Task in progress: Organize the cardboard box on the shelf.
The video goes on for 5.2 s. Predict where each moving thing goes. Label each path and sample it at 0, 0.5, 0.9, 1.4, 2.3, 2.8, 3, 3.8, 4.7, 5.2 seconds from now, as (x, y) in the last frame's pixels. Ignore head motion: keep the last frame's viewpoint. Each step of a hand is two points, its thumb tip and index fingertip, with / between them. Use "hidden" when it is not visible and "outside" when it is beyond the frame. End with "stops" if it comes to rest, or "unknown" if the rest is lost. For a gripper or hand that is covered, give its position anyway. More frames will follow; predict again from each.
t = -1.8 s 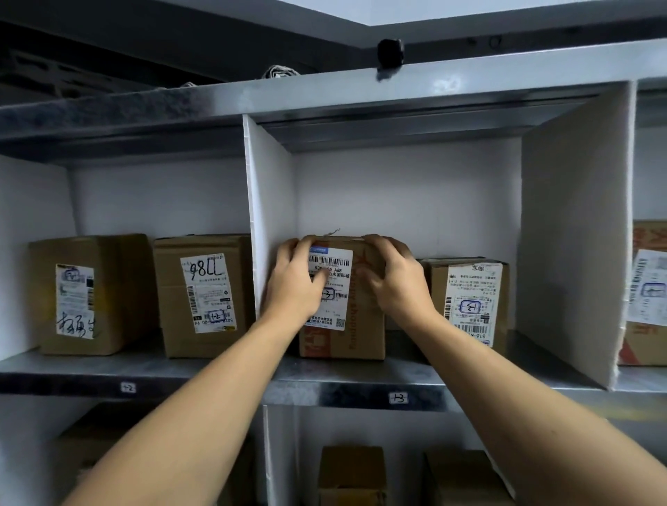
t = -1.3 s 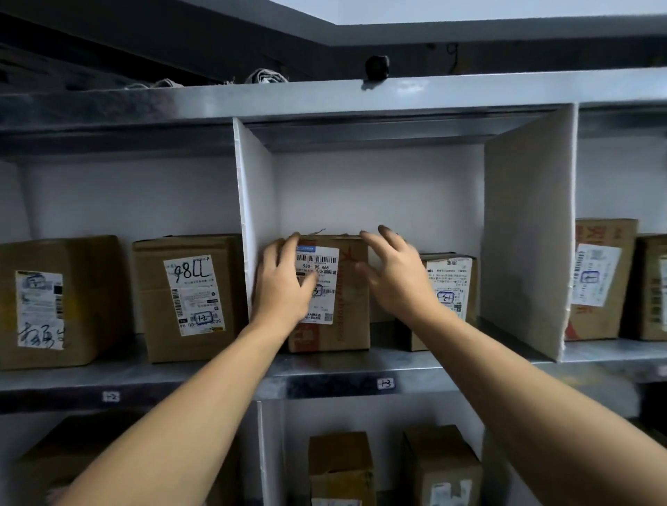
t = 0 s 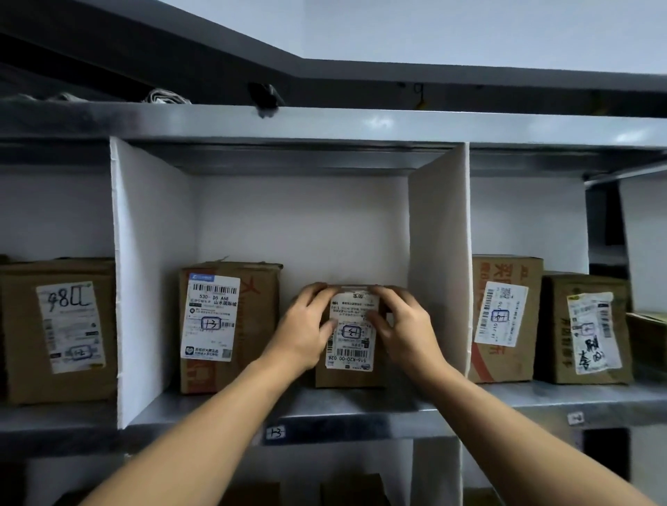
cardboard box with black printing and handwritten label: (586, 329) (586, 329) (586, 329) (586, 329) (586, 329) (595, 327) (597, 326) (603, 325) hidden hidden
left hand: (335, 315)/(336, 282) (339, 317)/(335, 283) (343, 323)/(336, 285) (426, 348)/(415, 299) (607, 311)/(592, 272) (557, 282)/(544, 249) (544, 278)/(526, 247) (551, 281)/(534, 248) outside unknown
right hand: (370, 313)/(369, 288) (373, 308)/(371, 284) (390, 330)/(388, 298) (509, 365)/(507, 333) (613, 302)/(613, 267) (631, 300)/(620, 272) (632, 300)/(619, 272) (611, 297)/(607, 270) outside unknown

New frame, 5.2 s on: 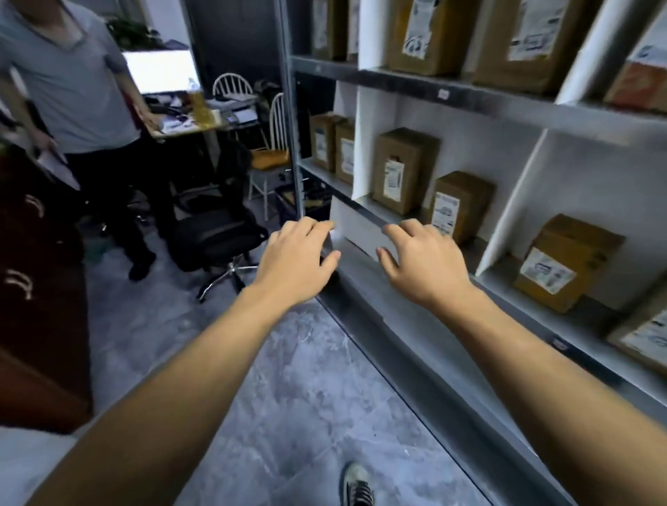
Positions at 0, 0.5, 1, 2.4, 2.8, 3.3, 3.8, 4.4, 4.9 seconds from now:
brown cardboard box with small sticker on top: (347, 152) (347, 152) (347, 152) (355, 146) (358, 148) stops
left hand: (337, 249)/(330, 219) (293, 201)/(288, 186) (272, 167)/(270, 158) (328, 123)/(334, 121) stops
right hand: (379, 248)/(386, 231) (326, 197)/(330, 190) (298, 163)/(304, 162) (332, 123)/(345, 117) (335, 131)/(346, 121) (344, 133)/(353, 129) (335, 130)/(349, 126) (340, 134)/(355, 130) (340, 138)/(353, 133)

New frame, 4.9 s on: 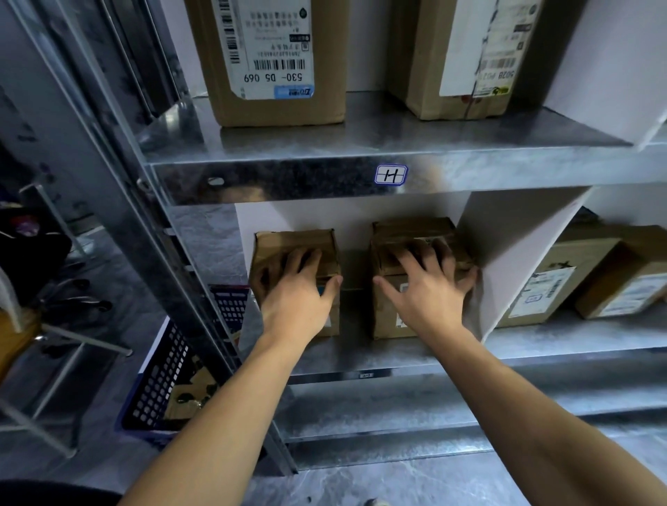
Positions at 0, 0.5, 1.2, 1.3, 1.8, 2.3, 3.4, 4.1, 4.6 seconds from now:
tall cardboard box with black lettering on top: (552, 276) (552, 276) (552, 276) (552, 276) (552, 276) (539, 262) (501, 265) stops
small brown cardboard box with white label: (625, 273) (625, 273) (625, 273) (625, 273) (625, 273) (625, 273) (627, 271) (627, 271) (644, 276)
left hand: (337, 273)/(316, 249) (340, 271)/(318, 248) (457, 334)/(441, 301) (505, 341)/(488, 308) (625, 292)/(601, 255) (564, 248)/(540, 214) outside/(651, 221) (660, 266)/(640, 240) outside/(652, 248)
right hand: (377, 282)/(395, 256) (380, 282)/(398, 254) (520, 349)/(521, 324) (571, 362)/(570, 336) outside (589, 245)/(584, 215) outside outside outside

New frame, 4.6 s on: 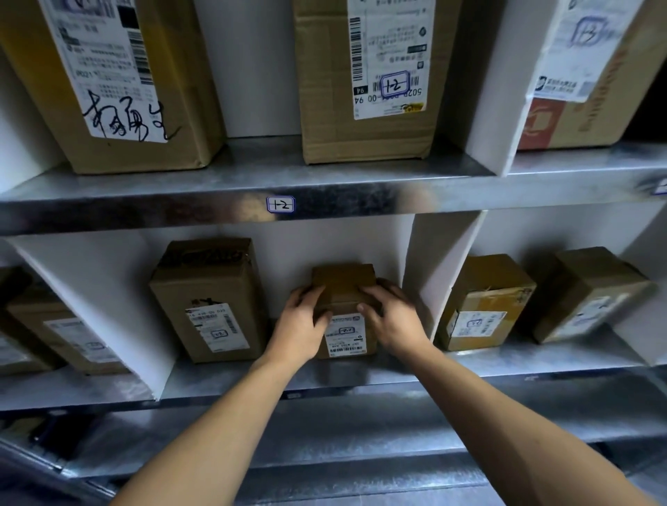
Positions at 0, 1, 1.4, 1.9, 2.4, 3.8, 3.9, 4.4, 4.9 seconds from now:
yellow-brown taped cardboard box: (486, 302) (486, 302) (486, 302) (491, 300) (479, 302) (459, 305) stops
small cardboard box with torn label: (588, 294) (588, 294) (588, 294) (588, 294) (588, 294) (588, 294) (588, 294) (577, 294) (573, 297)
left hand: (330, 312)/(322, 284) (379, 408)/(372, 364) (498, 366)/(487, 324) (498, 298)/(480, 267) (481, 297)/(471, 276) (576, 315)/(561, 284) (592, 310)/(580, 277) (606, 292)/(584, 260) (591, 296)/(577, 269)
right hand: (361, 306)/(361, 288) (442, 417)/(444, 380) (527, 360)/(528, 331) (531, 280)/(524, 259) (515, 294)/(507, 272) (617, 334)/(613, 308) (636, 320)/(633, 294) (631, 274)/(620, 258) (628, 284)/(614, 265)

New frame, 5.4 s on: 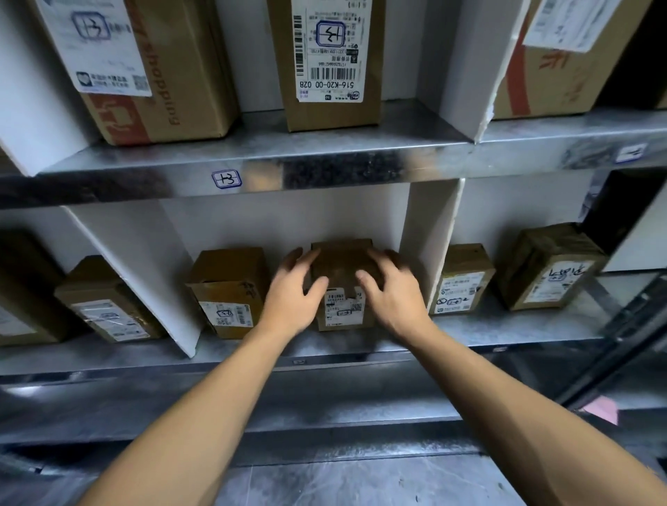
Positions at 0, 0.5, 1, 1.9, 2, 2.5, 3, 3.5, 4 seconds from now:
tiny cardboard box with scribbled label: (462, 279) (462, 279) (462, 279) (462, 277) (462, 280) (482, 281) (471, 280) stops
left hand: (325, 275)/(317, 247) (383, 335)/(386, 303) (501, 305)/(499, 273) (456, 278)/(440, 256) (459, 280)/(441, 259) (484, 267)/(471, 243) (560, 257)/(544, 231) (565, 271)/(549, 252) (574, 271)/(555, 246)
right hand: (359, 271)/(366, 250) (440, 343)/(445, 318) (533, 288)/(535, 265) (483, 269)/(474, 251) (485, 272)/(474, 255) (521, 265)/(508, 244) (589, 258)/(582, 241) (602, 269)/(589, 256) (602, 266)/(591, 251)

